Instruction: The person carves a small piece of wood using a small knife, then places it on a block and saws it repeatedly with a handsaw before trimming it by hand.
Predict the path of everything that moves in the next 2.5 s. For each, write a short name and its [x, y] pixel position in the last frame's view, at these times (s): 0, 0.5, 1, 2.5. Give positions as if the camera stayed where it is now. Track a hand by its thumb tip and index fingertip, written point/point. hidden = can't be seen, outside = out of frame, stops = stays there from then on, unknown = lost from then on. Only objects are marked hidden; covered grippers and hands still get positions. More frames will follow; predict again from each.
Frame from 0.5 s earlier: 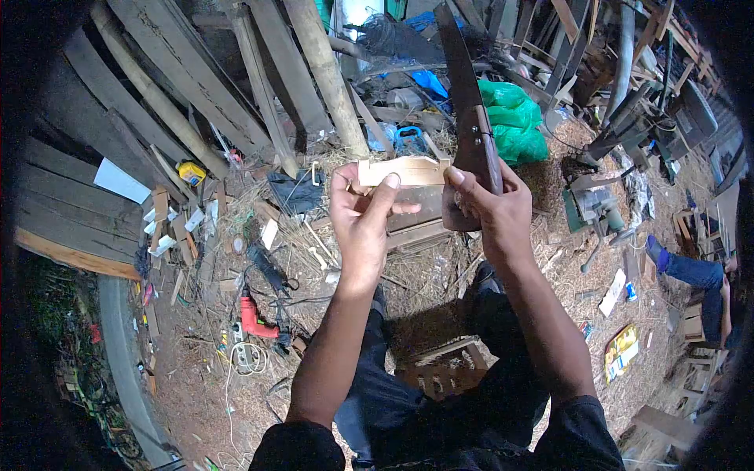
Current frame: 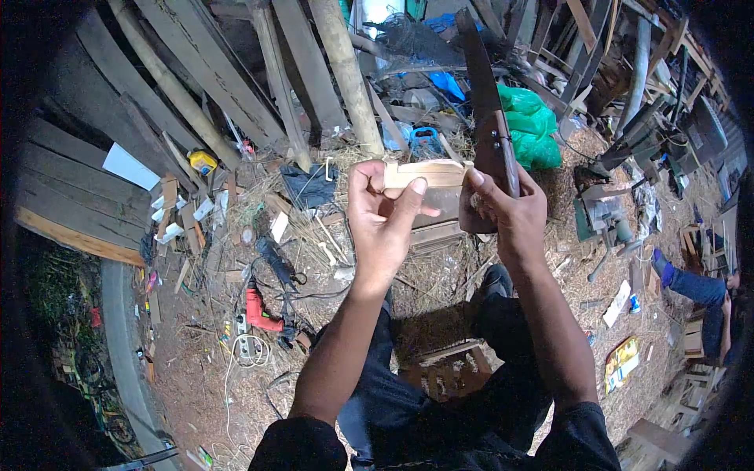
small carved wood piece: [425, 174] [412, 170] [416, 169] [459, 181]
handsaw with brown handle: [489, 121] [480, 118] [485, 116] [510, 122]
left hand: [416, 182]/[391, 165] [397, 174]/[375, 155] [399, 177]/[380, 158] [448, 214]/[447, 196]
right hand: [474, 176]/[482, 174] [466, 178]/[474, 169] [467, 172]/[476, 164] [486, 166]/[496, 164]

